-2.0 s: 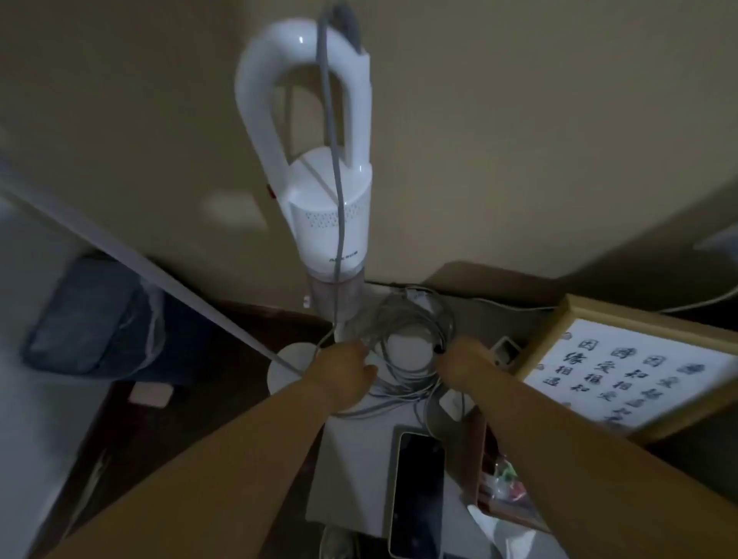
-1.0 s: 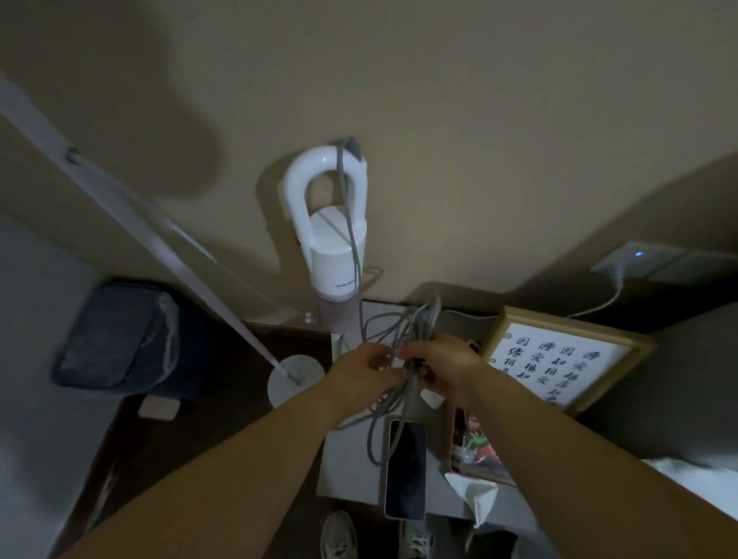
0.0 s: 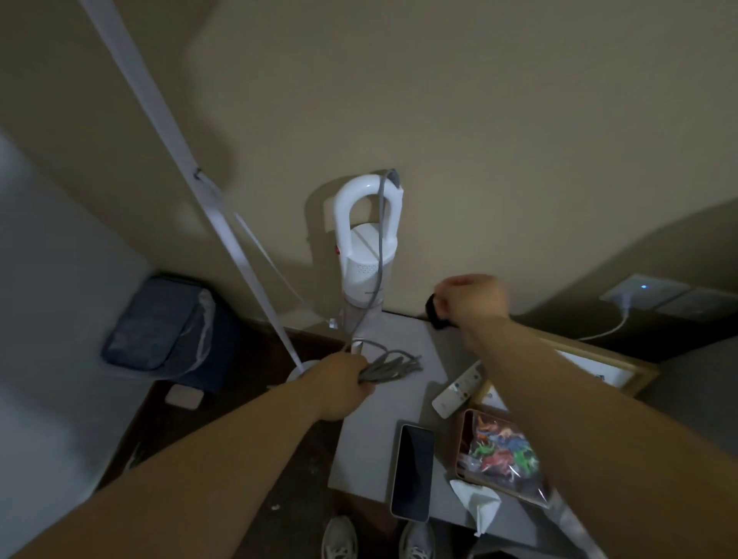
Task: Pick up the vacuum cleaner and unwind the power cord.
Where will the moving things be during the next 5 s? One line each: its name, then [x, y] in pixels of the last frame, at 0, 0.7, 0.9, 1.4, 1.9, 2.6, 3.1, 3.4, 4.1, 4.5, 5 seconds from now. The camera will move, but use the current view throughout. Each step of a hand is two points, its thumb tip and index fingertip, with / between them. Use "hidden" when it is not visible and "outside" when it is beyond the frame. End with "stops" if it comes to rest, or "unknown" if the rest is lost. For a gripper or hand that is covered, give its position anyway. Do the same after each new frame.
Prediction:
white handheld vacuum cleaner: [366, 260] [366, 260] [366, 260] [366, 260] [368, 268] [318, 365] outside outside hidden hidden hidden
gray power cord with plug: [378, 367] [367, 356] [365, 355] [389, 333] [426, 311] [388, 382] outside hidden hidden hidden hidden
black cable tie strap: [435, 312] [426, 358] [419, 355] hidden hidden hidden hidden hidden hidden hidden hidden
left hand: [373, 379]/[365, 384] [377, 350]/[372, 352] [374, 345]/[368, 354] [393, 312]/[379, 329] [365, 200]/[349, 183] [308, 314]/[288, 296] outside unknown
right hand: [433, 290]/[432, 292] [438, 354]/[436, 357] [424, 345]/[420, 366] [386, 307]/[381, 310] [421, 275]/[424, 283] [367, 336]/[373, 345] outside unknown

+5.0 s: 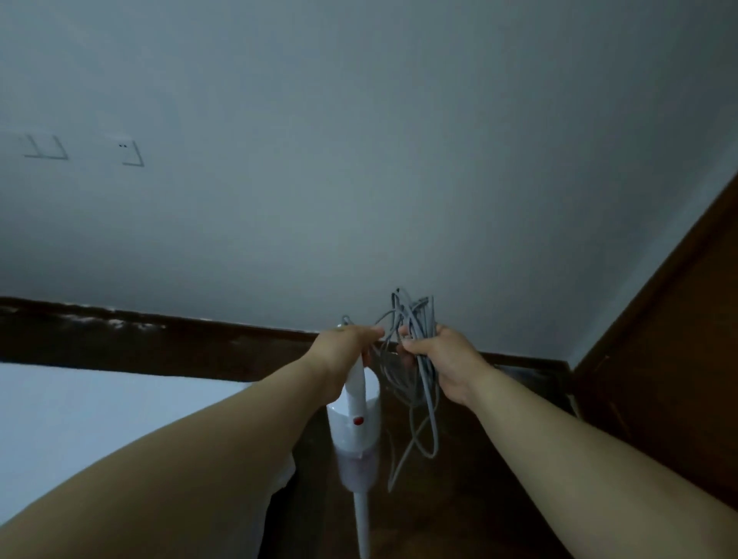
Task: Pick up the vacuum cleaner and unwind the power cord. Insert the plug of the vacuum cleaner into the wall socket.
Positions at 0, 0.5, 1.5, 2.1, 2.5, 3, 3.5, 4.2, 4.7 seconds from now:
white handheld vacuum cleaner: [355, 421] [290, 288] [178, 214] [132, 199] [85, 209] [49, 207] [51, 213] [70, 202] [75, 198]
gray power cord with plug: [413, 371] [322, 235] [190, 190] [128, 177] [94, 185] [71, 184] [108, 204] [92, 179] [97, 182]
left hand: [384, 334]/[381, 345] [309, 204]/[317, 232] [191, 172]/[191, 181] [119, 161]/[120, 169] [81, 171]/[81, 180] [59, 171]/[58, 182] [48, 187]/[56, 185] [70, 173]/[83, 170] [80, 170]/[87, 162]
right hand: [402, 345]/[399, 333] [312, 246]/[305, 237] [184, 168]/[186, 174] [127, 166]/[124, 164] [92, 166]/[80, 164] [83, 166]/[81, 165] [104, 188]/[107, 192] [114, 150]/[110, 153] [114, 155]/[109, 156]

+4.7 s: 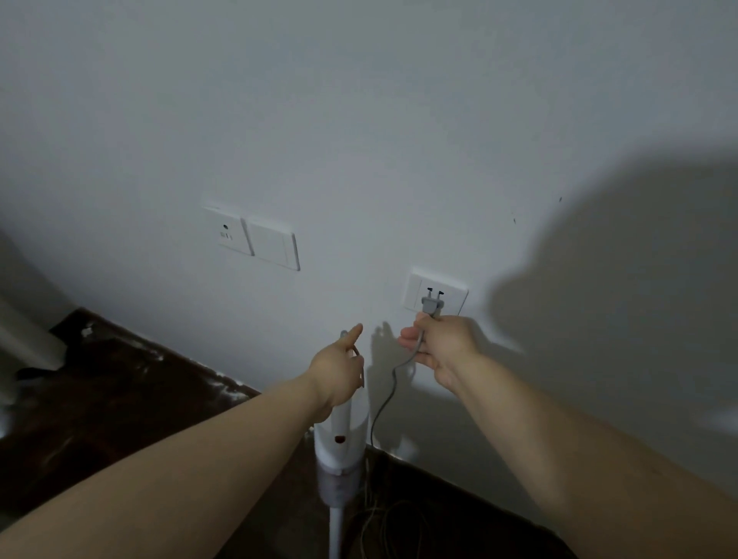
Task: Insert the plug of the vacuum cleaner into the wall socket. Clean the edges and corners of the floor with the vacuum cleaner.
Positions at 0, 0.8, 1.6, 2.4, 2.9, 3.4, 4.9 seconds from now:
white handheld vacuum cleaner: [341, 436] [349, 414] [364, 391] [397, 441] [575, 514] outside hidden
gray power cord with plug: [389, 395] [394, 391] [400, 380] [419, 336] [562, 428] [671, 466] hidden
left hand: [356, 359]/[358, 322] [370, 345]/[361, 326] [387, 327]/[379, 309] [436, 372]/[414, 367] [590, 428]/[549, 403] [726, 481]/[655, 455] unknown
right hand: [419, 315]/[412, 323] [431, 303]/[419, 303] [431, 296]/[420, 294] [447, 378]/[438, 360] [563, 430]/[542, 404] [667, 461]/[662, 451] unknown

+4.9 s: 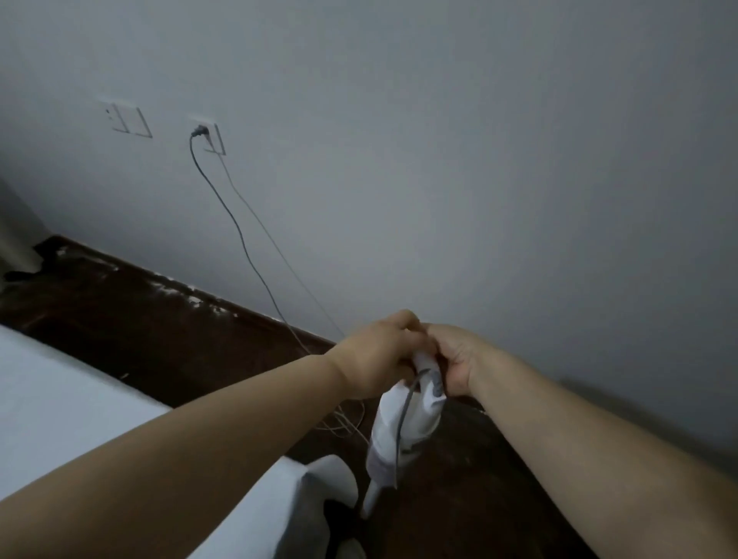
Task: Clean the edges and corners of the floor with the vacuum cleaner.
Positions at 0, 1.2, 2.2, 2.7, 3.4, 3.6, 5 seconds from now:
white handheld vacuum cleaner: [401, 424] [473, 556] outside outside outside hidden hidden
gray power cord with plug: [283, 317] [283, 317] [424, 558] outside outside outside hidden
left hand: [418, 370]/[433, 345] [456, 502]/[448, 469] outside/[435, 552] outside outside outside unknown
right hand: [395, 342]/[392, 353] [501, 552]/[495, 550] outside outside unknown

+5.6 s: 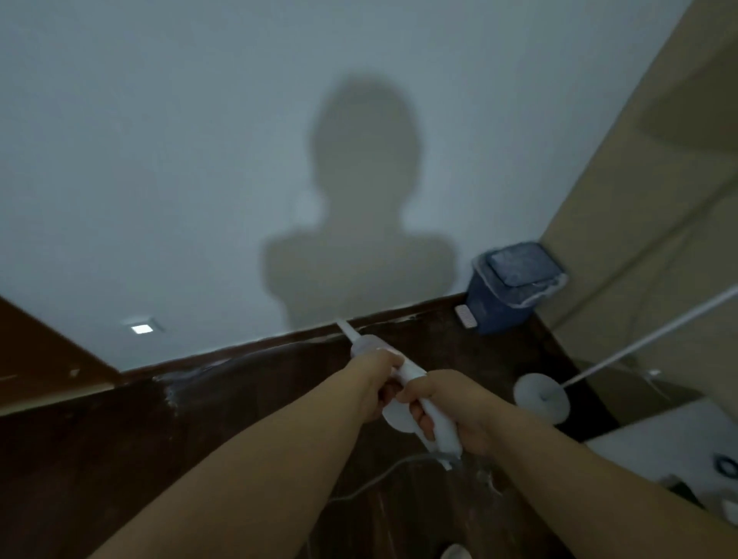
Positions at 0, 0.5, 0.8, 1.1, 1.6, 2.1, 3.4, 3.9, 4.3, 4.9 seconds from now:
white handheld vacuum cleaner: [400, 380] [537, 333] [554, 317] [539, 310] [550, 311] [572, 300] [528, 296] [512, 283] [505, 295] [485, 293]
gray power cord with plug: [363, 486] [363, 486] [363, 486] [363, 486] [363, 486] [363, 486] [474, 357] [483, 367] [478, 371] [451, 368]
left hand: [402, 359]/[396, 378] [529, 312]/[531, 335] [550, 309]/[559, 328] [532, 292]/[534, 316] [542, 292]/[534, 314] [570, 283]/[566, 307] [552, 293]/[527, 306] [516, 311]/[507, 321] [514, 315]/[496, 325] [490, 307]/[475, 321]
right hand: [395, 399]/[396, 400] [540, 334]/[530, 336] [554, 309]/[542, 321] [536, 303]/[532, 311] [552, 305]/[547, 306] [567, 290]/[557, 297] [526, 290]/[521, 297] [532, 283]/[519, 286] [525, 299]/[518, 300] [503, 297]/[497, 298]

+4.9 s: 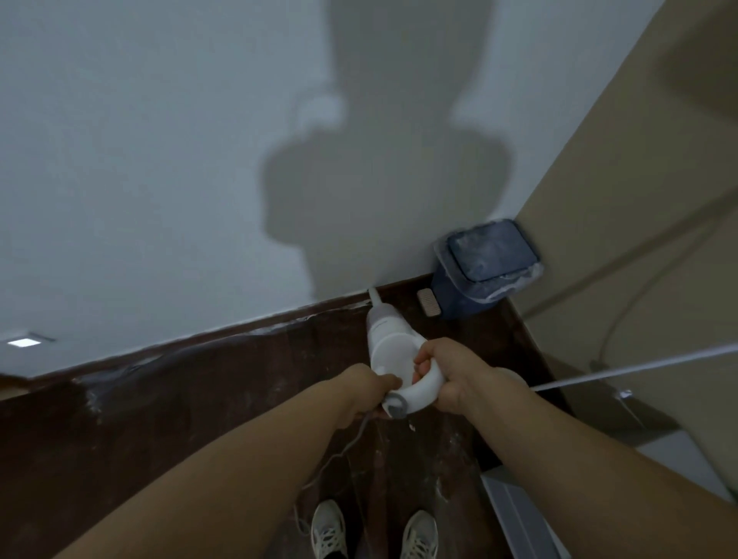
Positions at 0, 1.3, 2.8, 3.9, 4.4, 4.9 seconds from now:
white handheld vacuum cleaner: [395, 350] [309, 366] [379, 358] [357, 353] [256, 381] [204, 400]
gray power cord with plug: [351, 444] [292, 461] [336, 458] [325, 452] [266, 484] [242, 504]
left hand: [398, 375]/[383, 387] [304, 389]/[298, 402] [379, 382]/[367, 395] [353, 378]/[347, 394] [251, 406]/[250, 422] [199, 424]/[200, 441]
right hand: [414, 365]/[415, 353] [317, 382]/[334, 361] [396, 368]/[400, 350] [365, 364]/[377, 343] [260, 392]/[282, 364] [204, 410]/[227, 386]

